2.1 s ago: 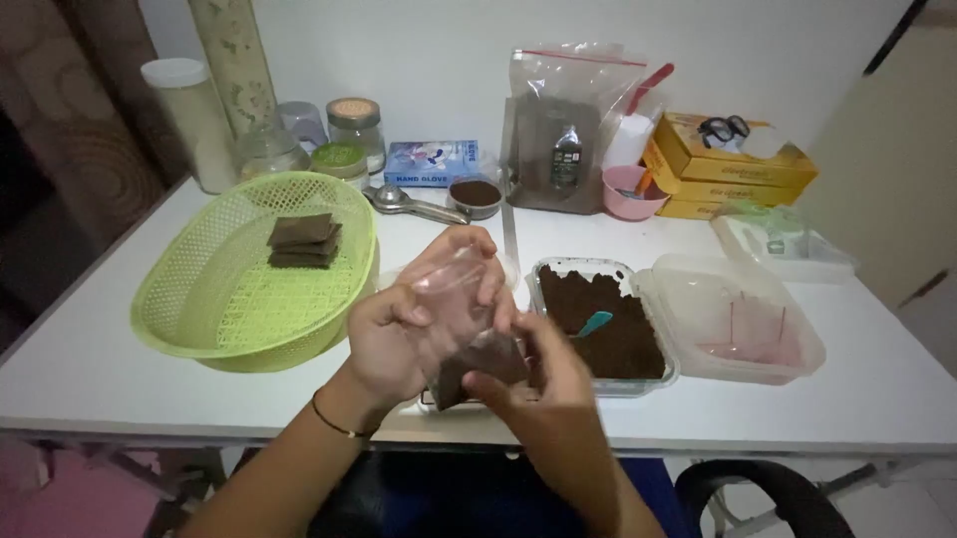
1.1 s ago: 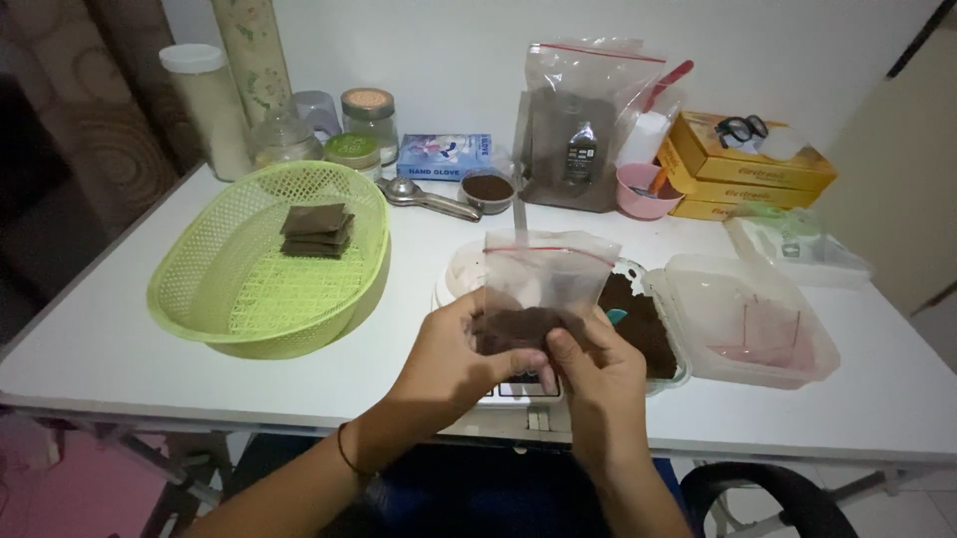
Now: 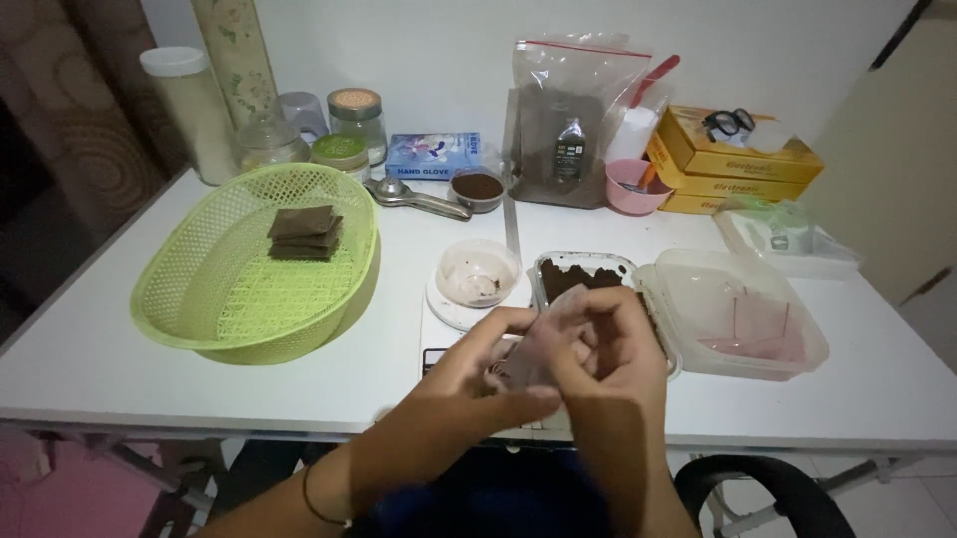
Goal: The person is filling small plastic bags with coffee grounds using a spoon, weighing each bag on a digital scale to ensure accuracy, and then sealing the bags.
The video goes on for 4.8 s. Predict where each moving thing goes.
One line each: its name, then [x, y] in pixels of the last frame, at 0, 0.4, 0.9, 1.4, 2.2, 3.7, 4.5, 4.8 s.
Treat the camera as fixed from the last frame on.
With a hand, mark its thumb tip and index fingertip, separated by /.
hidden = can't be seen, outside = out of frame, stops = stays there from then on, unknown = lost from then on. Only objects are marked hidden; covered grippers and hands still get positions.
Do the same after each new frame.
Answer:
small clear zip bag of coffee grounds: [535, 347] [513, 345] [514, 341] [545, 336] [521, 328] [536, 376] [514, 348] [507, 360]
left hand: [559, 398]/[569, 334] [499, 350]/[535, 321] [512, 360]/[542, 322] [512, 345]/[482, 364] [496, 313]/[499, 306] [524, 345]/[524, 348] [506, 370]/[496, 336] [488, 346]/[487, 317]
right hand: [538, 329]/[556, 318] [525, 339]/[527, 336] [524, 335]/[536, 294] [588, 333]/[589, 320] [563, 316]/[565, 317] [542, 335]/[549, 352] [543, 321]/[538, 359] [495, 353]/[524, 370]

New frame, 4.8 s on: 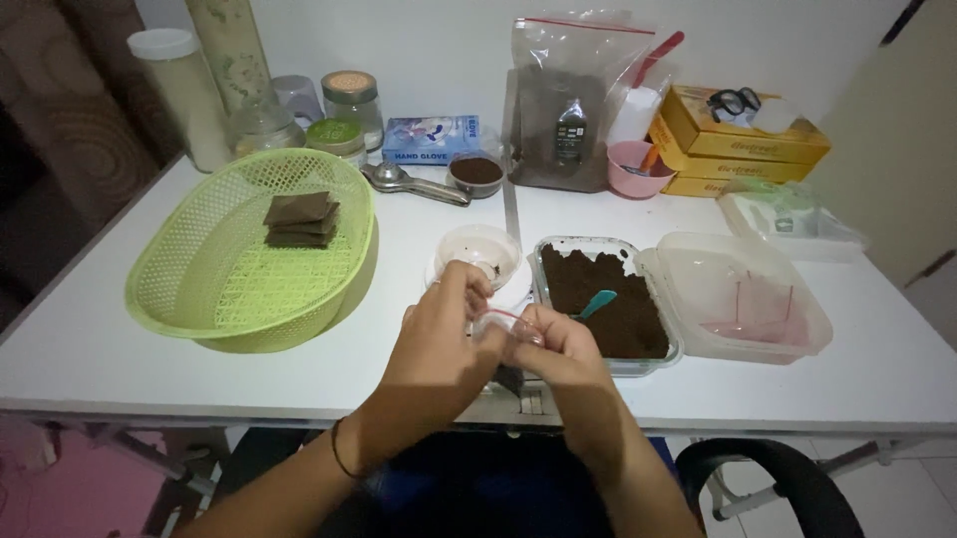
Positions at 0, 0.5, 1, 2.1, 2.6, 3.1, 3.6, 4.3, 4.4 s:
small clear zip bag of coffee grounds: [508, 344] [527, 369] [547, 383] [536, 379] [506, 396] [513, 387] [527, 386] [519, 361] [522, 357]
left hand: [489, 331]/[488, 302] [476, 357]/[525, 360] [566, 384]/[535, 412] [532, 337]/[544, 364] [502, 345]/[537, 371] [515, 343]/[531, 369] [498, 332]/[514, 382] [521, 342]/[482, 330] [507, 346]/[492, 331]
right hand: [497, 337]/[526, 354] [548, 343]/[586, 302] [570, 366]/[595, 330] [563, 332]/[557, 344] [560, 355]/[541, 385] [555, 349]/[551, 374] [576, 351]/[543, 384] [556, 365]/[568, 357] [541, 376]/[571, 356]

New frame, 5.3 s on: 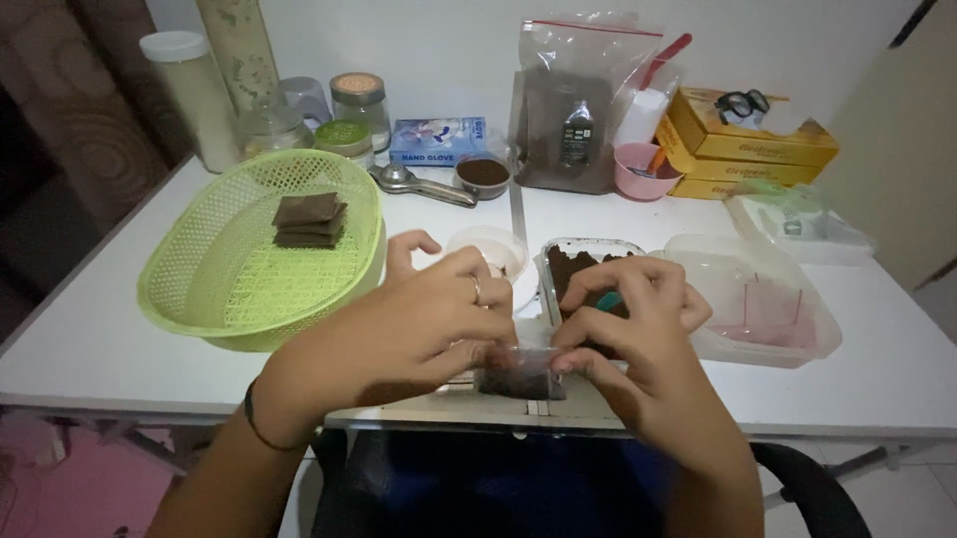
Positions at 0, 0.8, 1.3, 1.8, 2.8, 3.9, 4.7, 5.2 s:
small clear zip bag of coffee grounds: [520, 368] [491, 346] [521, 343] [524, 335] [420, 247] [431, 262] stops
small teal spoon: [607, 302] [607, 302] [607, 302] [638, 291] [670, 280] [655, 273] [548, 289] [544, 286]
translucent round plastic cup: [484, 256] [484, 256] [484, 256] [484, 256] [484, 256] [484, 256] [509, 284] [506, 275]
left hand: [478, 337]/[485, 367] [489, 299]/[493, 331] [514, 328]/[491, 340] [484, 304]/[477, 327] [426, 260]/[413, 261] [464, 288]/[471, 276] [468, 290]/[477, 273] [475, 287]/[471, 260]
right hand: [557, 351]/[554, 366] [561, 348]/[570, 358] [582, 331]/[527, 312] [564, 334]/[548, 328] [699, 279]/[701, 270] [681, 279]/[688, 267] [564, 300]/[560, 295] [560, 303]/[552, 295]

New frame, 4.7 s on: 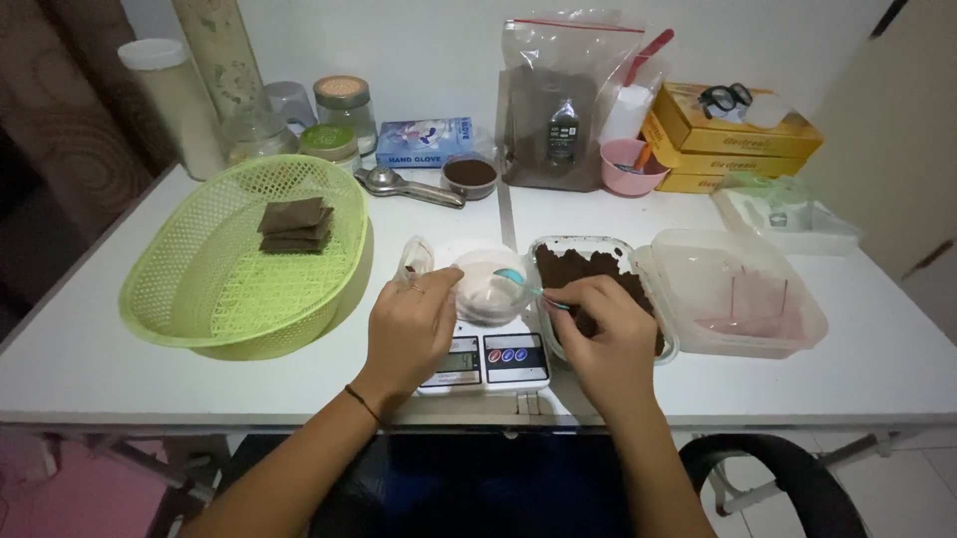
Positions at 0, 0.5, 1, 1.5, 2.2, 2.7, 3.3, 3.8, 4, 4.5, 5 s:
small teal spoon: [529, 288] [526, 285] [525, 274] [528, 266] [504, 278] [509, 281] [504, 272] [503, 272] [504, 269] [519, 278] [509, 289]
translucent round plastic cup: [490, 284] [487, 276] [498, 272] [502, 275] [503, 273] [501, 271] [502, 271] [500, 271] [499, 270] [487, 261] [488, 262]
left hand: [455, 291]/[464, 274] [461, 287]/[457, 261] [477, 295]/[474, 273] [483, 311]/[474, 284] [487, 312]/[472, 289] [490, 309]/[471, 289] [491, 311]/[470, 292] [491, 313]/[469, 292] [492, 313]/[468, 292] [482, 301]/[458, 283] [484, 303]/[464, 284]
right hand: [550, 298]/[545, 294] [546, 301]/[538, 294] [539, 296]/[533, 289] [552, 294]/[547, 287] [528, 309]/[520, 300] [541, 305]/[525, 297] [537, 305]/[522, 288] [535, 302]/[519, 287] [538, 301]/[524, 287] [542, 304]/[532, 292] [531, 308]/[521, 300]

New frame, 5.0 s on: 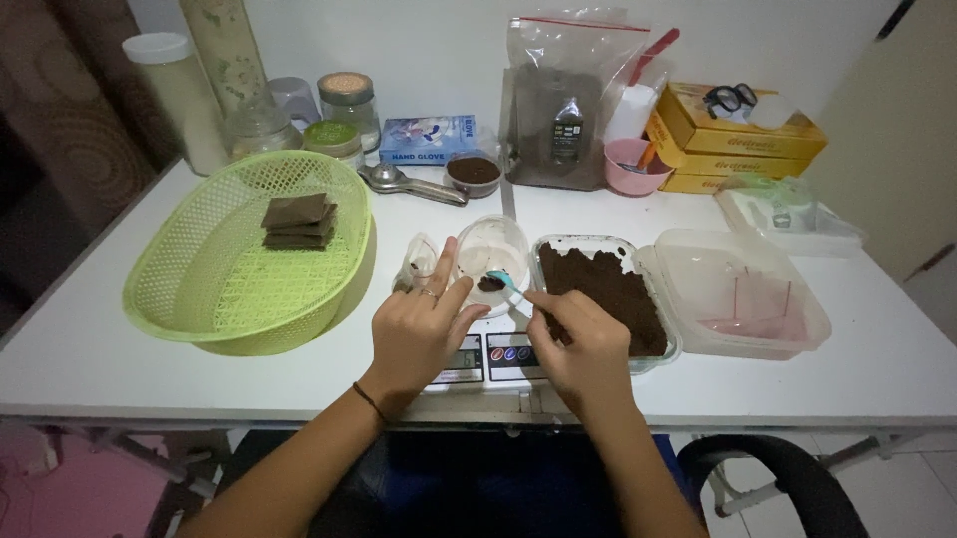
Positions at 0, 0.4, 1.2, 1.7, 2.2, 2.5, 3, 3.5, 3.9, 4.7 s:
small teal spoon: [511, 287] [517, 281] [508, 287] [504, 289] [503, 280] [504, 287] [506, 286] [516, 278] [502, 297] [518, 266]
translucent round plastic cup: [492, 260] [492, 261] [493, 260] [493, 262] [499, 263] [502, 266] [511, 276] [518, 285] [505, 273] [505, 272]
left hand: [487, 301]/[466, 282] [487, 302]/[467, 283] [489, 302]/[468, 282] [488, 301]/[467, 283] [492, 305]/[470, 286] [490, 308]/[468, 291] [495, 318]/[473, 303] [495, 321]/[477, 308] [494, 312]/[471, 302] [492, 311]/[471, 299]

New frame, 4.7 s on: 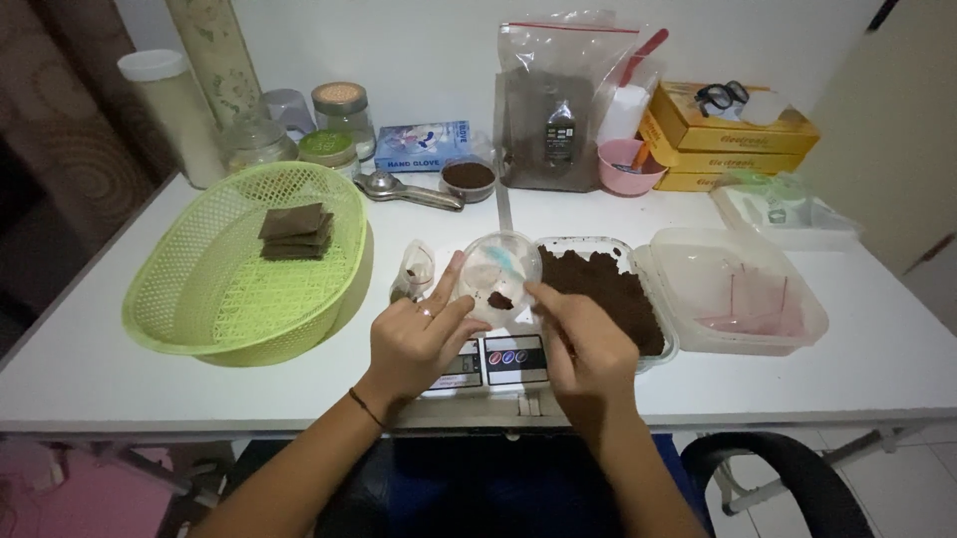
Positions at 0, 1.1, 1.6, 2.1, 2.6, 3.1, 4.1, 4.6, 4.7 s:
small teal spoon: [511, 271] [499, 276] [523, 265] [494, 283] [497, 289] [482, 292] [526, 275] stops
right hand: [543, 310]/[523, 289] [532, 313]/[514, 290] [545, 306]/[529, 281] [528, 318]/[513, 295] [533, 310]/[516, 296] [513, 325]/[503, 306] [553, 305]/[543, 285] stops

